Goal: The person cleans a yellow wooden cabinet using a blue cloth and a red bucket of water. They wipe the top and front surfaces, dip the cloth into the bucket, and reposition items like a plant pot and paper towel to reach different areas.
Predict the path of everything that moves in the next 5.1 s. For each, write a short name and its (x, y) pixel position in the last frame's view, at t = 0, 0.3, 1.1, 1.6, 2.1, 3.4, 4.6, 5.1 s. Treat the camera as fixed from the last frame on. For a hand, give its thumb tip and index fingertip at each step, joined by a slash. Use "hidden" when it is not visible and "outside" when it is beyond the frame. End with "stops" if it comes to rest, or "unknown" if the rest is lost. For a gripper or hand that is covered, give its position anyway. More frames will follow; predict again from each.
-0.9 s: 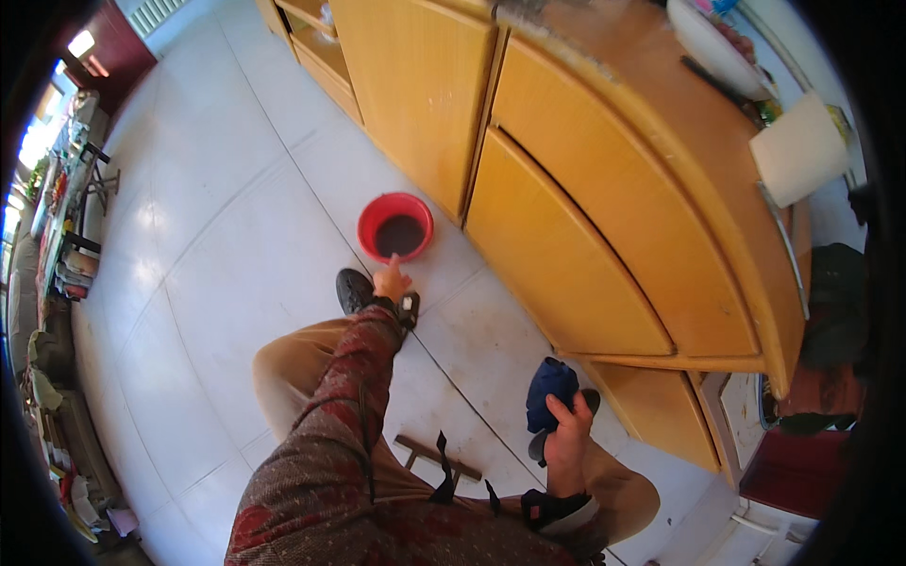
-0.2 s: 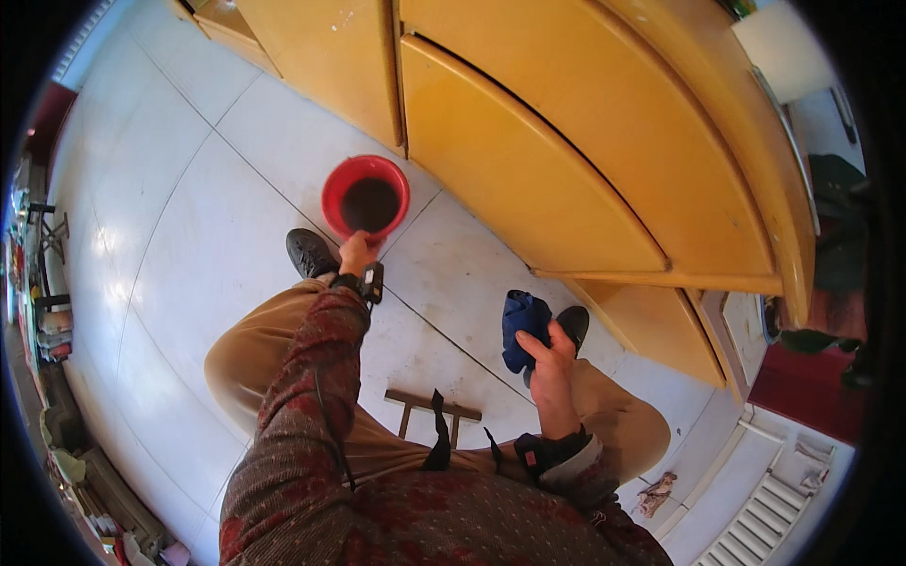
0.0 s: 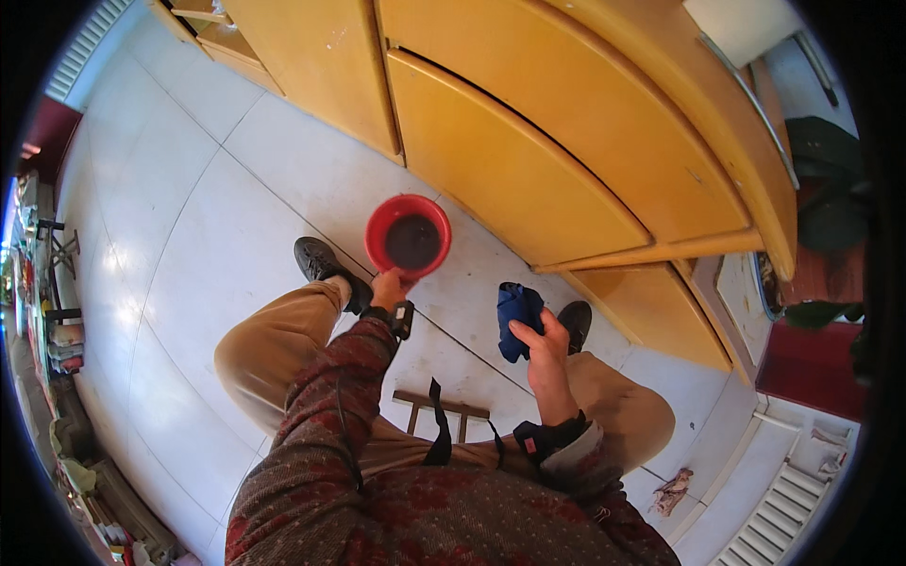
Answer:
red plastic bucket: (409, 236) (447, 277) (457, 283) stops
blue cloth: (518, 318) (514, 319) (462, 294) (448, 283) (464, 305) (460, 296) (464, 302) (455, 282)
left hand: (400, 268)/(402, 263) (430, 303)/(433, 300) (451, 288)/(448, 278) (459, 298)/(454, 289) (461, 316)/(452, 300) (446, 286)/(450, 286) (457, 277)/(455, 283) (452, 272)/(448, 264)
right hand: (514, 324)/(516, 307) (522, 315)/(518, 303) (478, 288)/(470, 281) (457, 296)/(457, 275) (456, 288)/(458, 283) (460, 279)/(465, 274) (467, 286)/(469, 294) (461, 276)/(465, 283)

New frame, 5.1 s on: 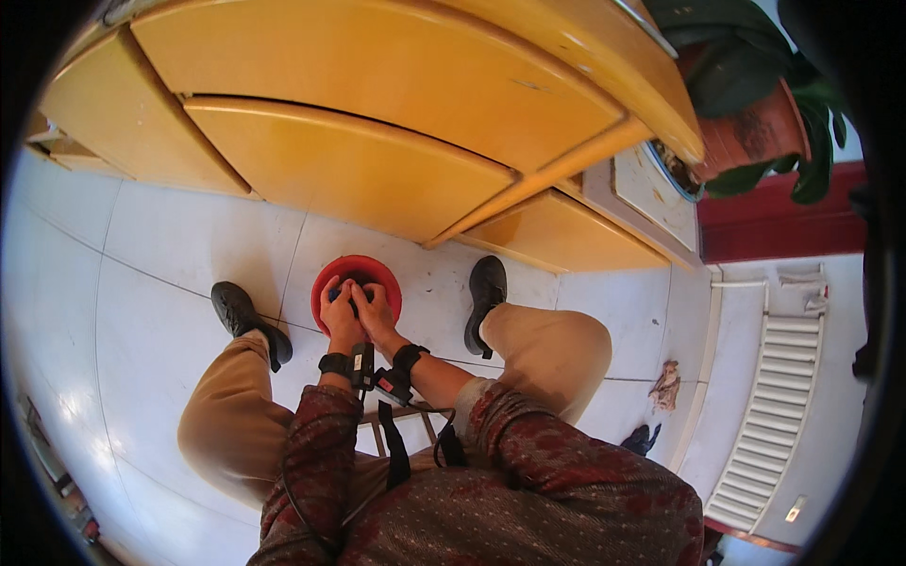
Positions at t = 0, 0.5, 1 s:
left hand: (345, 284)/(340, 277) (324, 276)/(341, 286) (316, 277)/(333, 288)

